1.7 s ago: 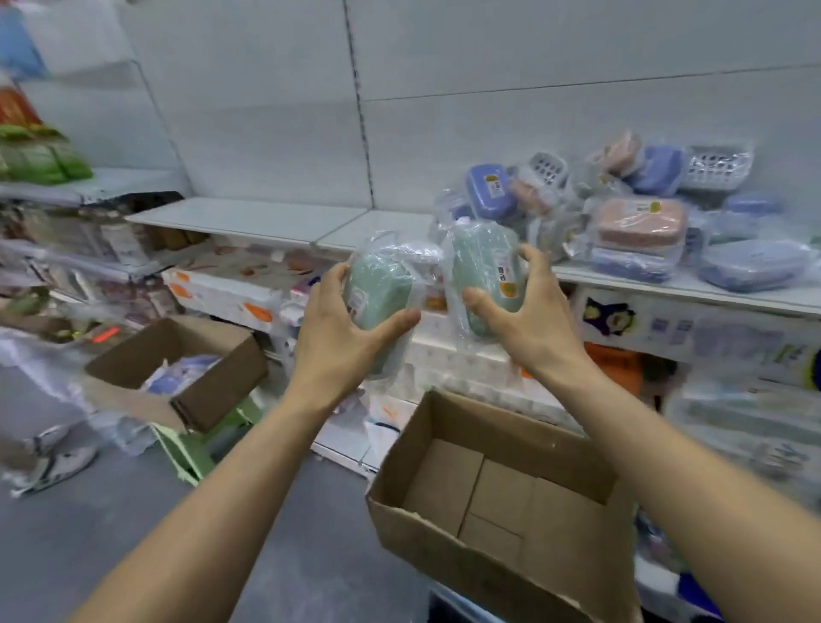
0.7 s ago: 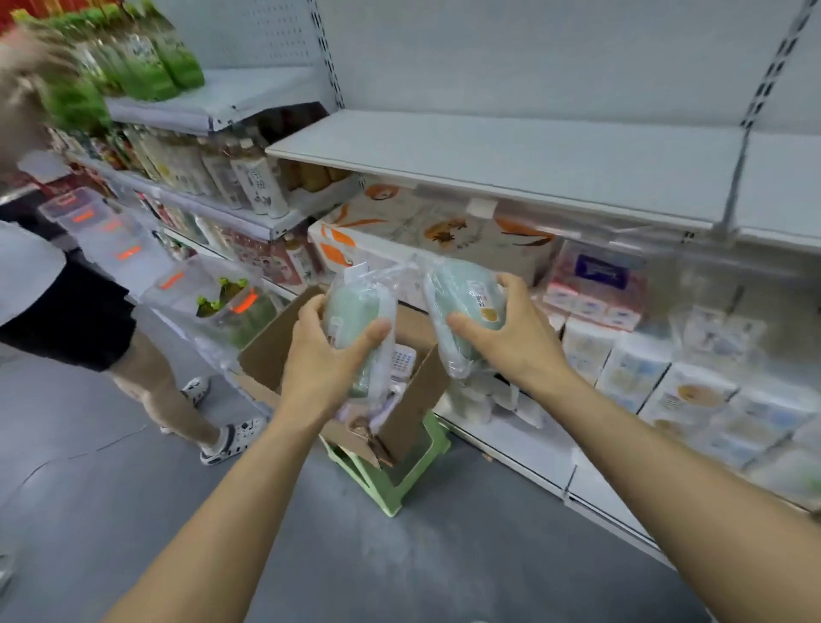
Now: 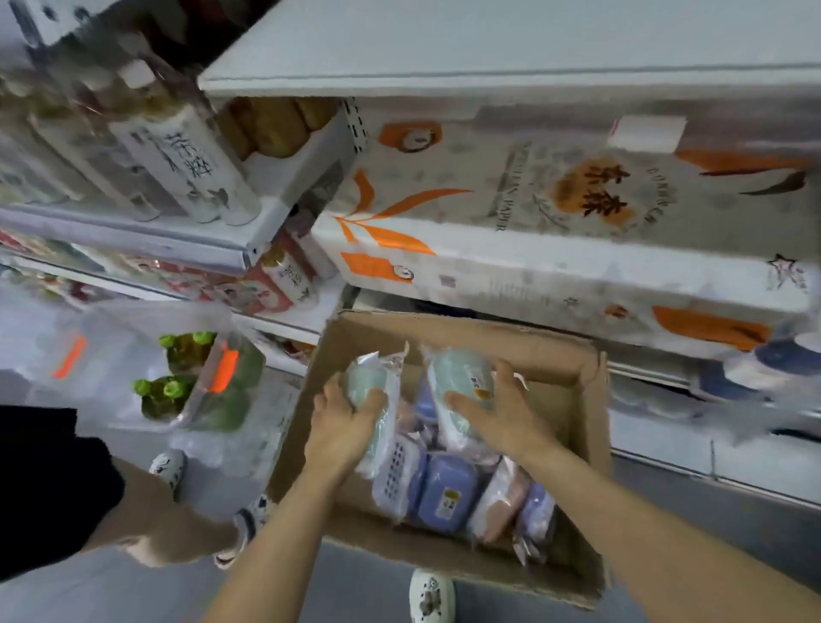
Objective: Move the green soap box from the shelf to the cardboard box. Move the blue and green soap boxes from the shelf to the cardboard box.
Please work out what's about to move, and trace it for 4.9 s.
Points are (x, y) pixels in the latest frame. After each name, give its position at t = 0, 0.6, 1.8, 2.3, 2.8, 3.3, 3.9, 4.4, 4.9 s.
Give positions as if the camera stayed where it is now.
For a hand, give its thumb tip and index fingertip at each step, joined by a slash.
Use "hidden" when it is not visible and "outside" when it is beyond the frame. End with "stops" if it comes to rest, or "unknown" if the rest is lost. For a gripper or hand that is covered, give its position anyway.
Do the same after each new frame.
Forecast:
green soap box: (463, 387) (406, 368) hidden hidden hidden hidden hidden hidden hidden
left hand: (381, 387)/(339, 372) (382, 381)/(359, 383) unknown
right hand: (440, 392)/(482, 360) (397, 383)/(429, 360) unknown

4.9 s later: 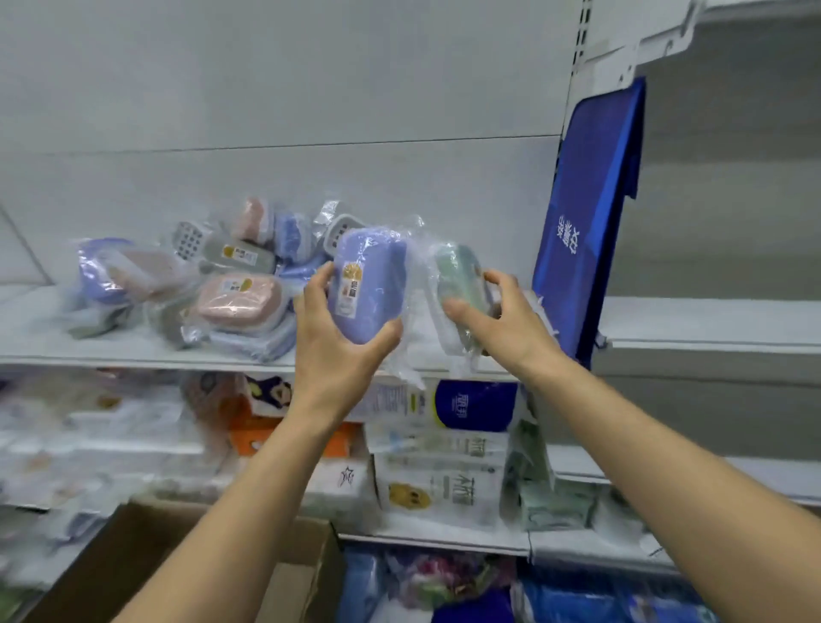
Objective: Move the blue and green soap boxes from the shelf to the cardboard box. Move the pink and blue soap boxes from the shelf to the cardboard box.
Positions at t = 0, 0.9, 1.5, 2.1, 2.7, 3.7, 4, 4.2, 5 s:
blue soap box: (368, 283) outside outside outside outside hidden hidden hidden hidden
green soap box: (460, 290) outside outside outside outside hidden hidden hidden hidden
left hand: (401, 321)/(337, 263) outside outside outside outside outside outside outside (13, 390)/(45, 308)
right hand: (446, 297)/(474, 271) outside outside outside outside outside outside outside outside/(1, 363)

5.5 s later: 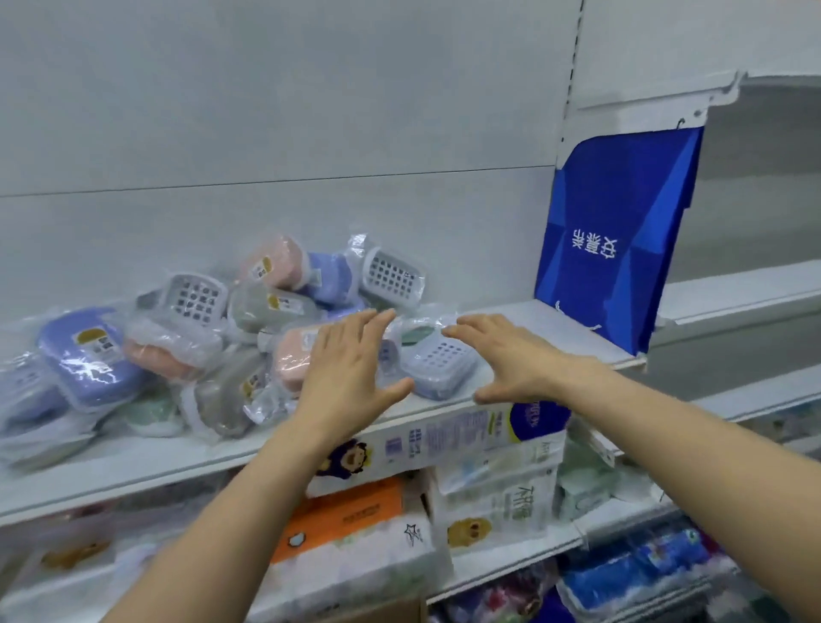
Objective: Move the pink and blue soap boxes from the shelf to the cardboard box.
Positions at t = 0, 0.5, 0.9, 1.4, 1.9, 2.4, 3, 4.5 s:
pink soap box: (296, 356) (351, 349) (354, 327) outside hidden hidden hidden hidden
blue soap box: (439, 364) (429, 365) (428, 337) (116, 526) hidden hidden hidden hidden
left hand: (417, 379)/(395, 303) (353, 391)/(334, 321) (374, 374)/(324, 303) outside unknown
right hand: (476, 396)/(443, 325) (459, 387)/(402, 337) (445, 377)/(410, 307) outside/(143, 426) unknown

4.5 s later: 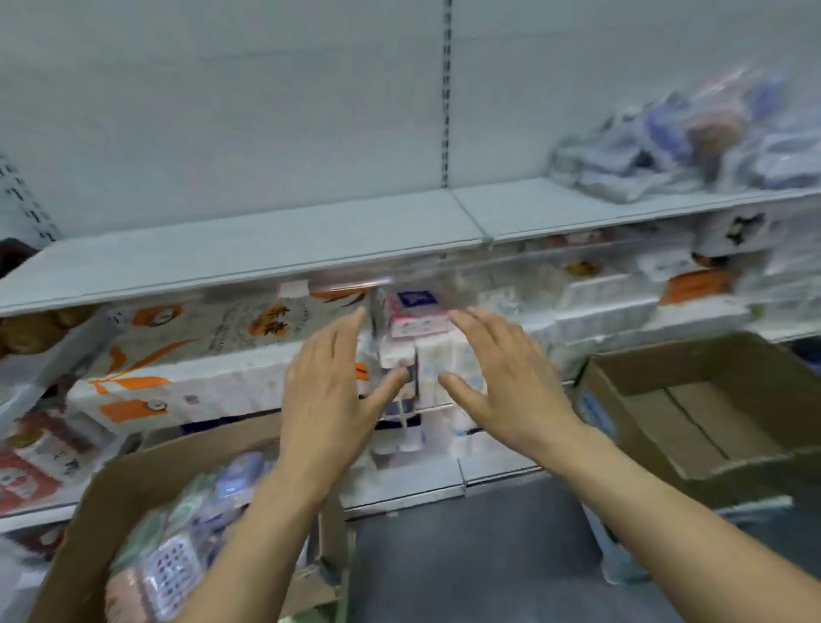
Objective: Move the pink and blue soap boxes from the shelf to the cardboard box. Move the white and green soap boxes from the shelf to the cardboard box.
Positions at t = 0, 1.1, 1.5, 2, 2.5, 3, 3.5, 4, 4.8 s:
white soap box: (783, 106) (783, 106) (783, 106) (783, 106) (778, 116) outside outside outside (386, 396)
green soap box with white slotted base: (811, 142) (811, 142) (811, 142) (811, 142) (795, 143) outside outside outside (445, 321)
left hand: (403, 367)/(362, 312) outside outside outside (764, 122)/(794, 89) outside outside outside (432, 394)/(355, 380)
right hand: (444, 371)/(453, 318) outside outside outside (814, 154)/(792, 121) outside outside outside (452, 342)/(437, 313)

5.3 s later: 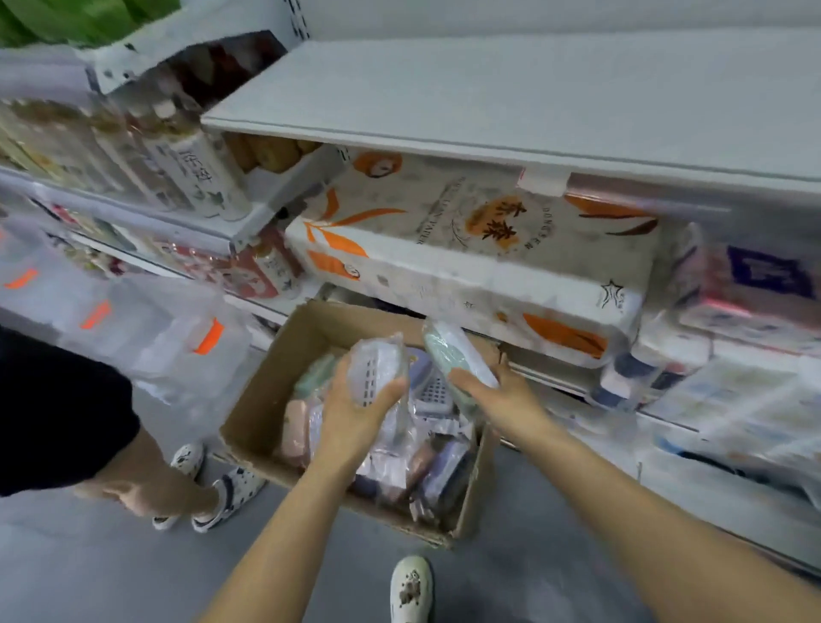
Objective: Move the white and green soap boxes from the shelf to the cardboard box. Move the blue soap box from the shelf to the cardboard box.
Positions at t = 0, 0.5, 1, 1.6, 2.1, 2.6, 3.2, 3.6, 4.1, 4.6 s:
white soap box: (376, 370) (406, 356) hidden hidden hidden hidden hidden hidden hidden hidden
green soap box with white slotted base: (458, 358) (459, 393) (476, 402) stops
left hand: (404, 378)/(364, 349) (420, 369)/(403, 344) (437, 349)/(429, 311) unknown
right hand: (449, 371)/(468, 370) (441, 369)/(457, 393) (461, 359)/(483, 350) unknown

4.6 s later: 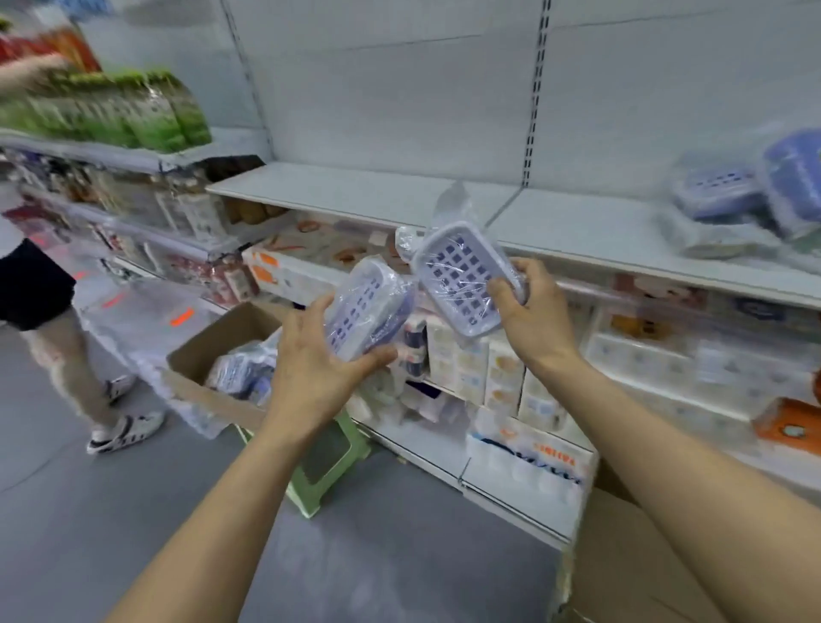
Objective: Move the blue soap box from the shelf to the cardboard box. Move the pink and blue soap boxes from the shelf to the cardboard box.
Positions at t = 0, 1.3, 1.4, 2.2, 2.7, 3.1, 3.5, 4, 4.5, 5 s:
blue soap box with white slotted base: (366, 310) (235, 315) (238, 319) (179, 275) hidden hidden hidden hidden hidden hidden
blue soap box with white slotted base: (466, 277) (249, 312) (250, 317) (194, 276) hidden hidden hidden hidden hidden hidden
left hand: (396, 349)/(337, 290) (235, 316)/(227, 323) (240, 321)/(231, 326) (241, 271)/(256, 262) (303, 293)/(334, 239) (612, 311)/(643, 229) outside outside outside outside
right hand: (492, 277)/(497, 268) (253, 316)/(263, 321) (251, 321)/(263, 326) (255, 277)/(276, 268) (322, 316)/(377, 279) (736, 364)/outside outside outside outside outside

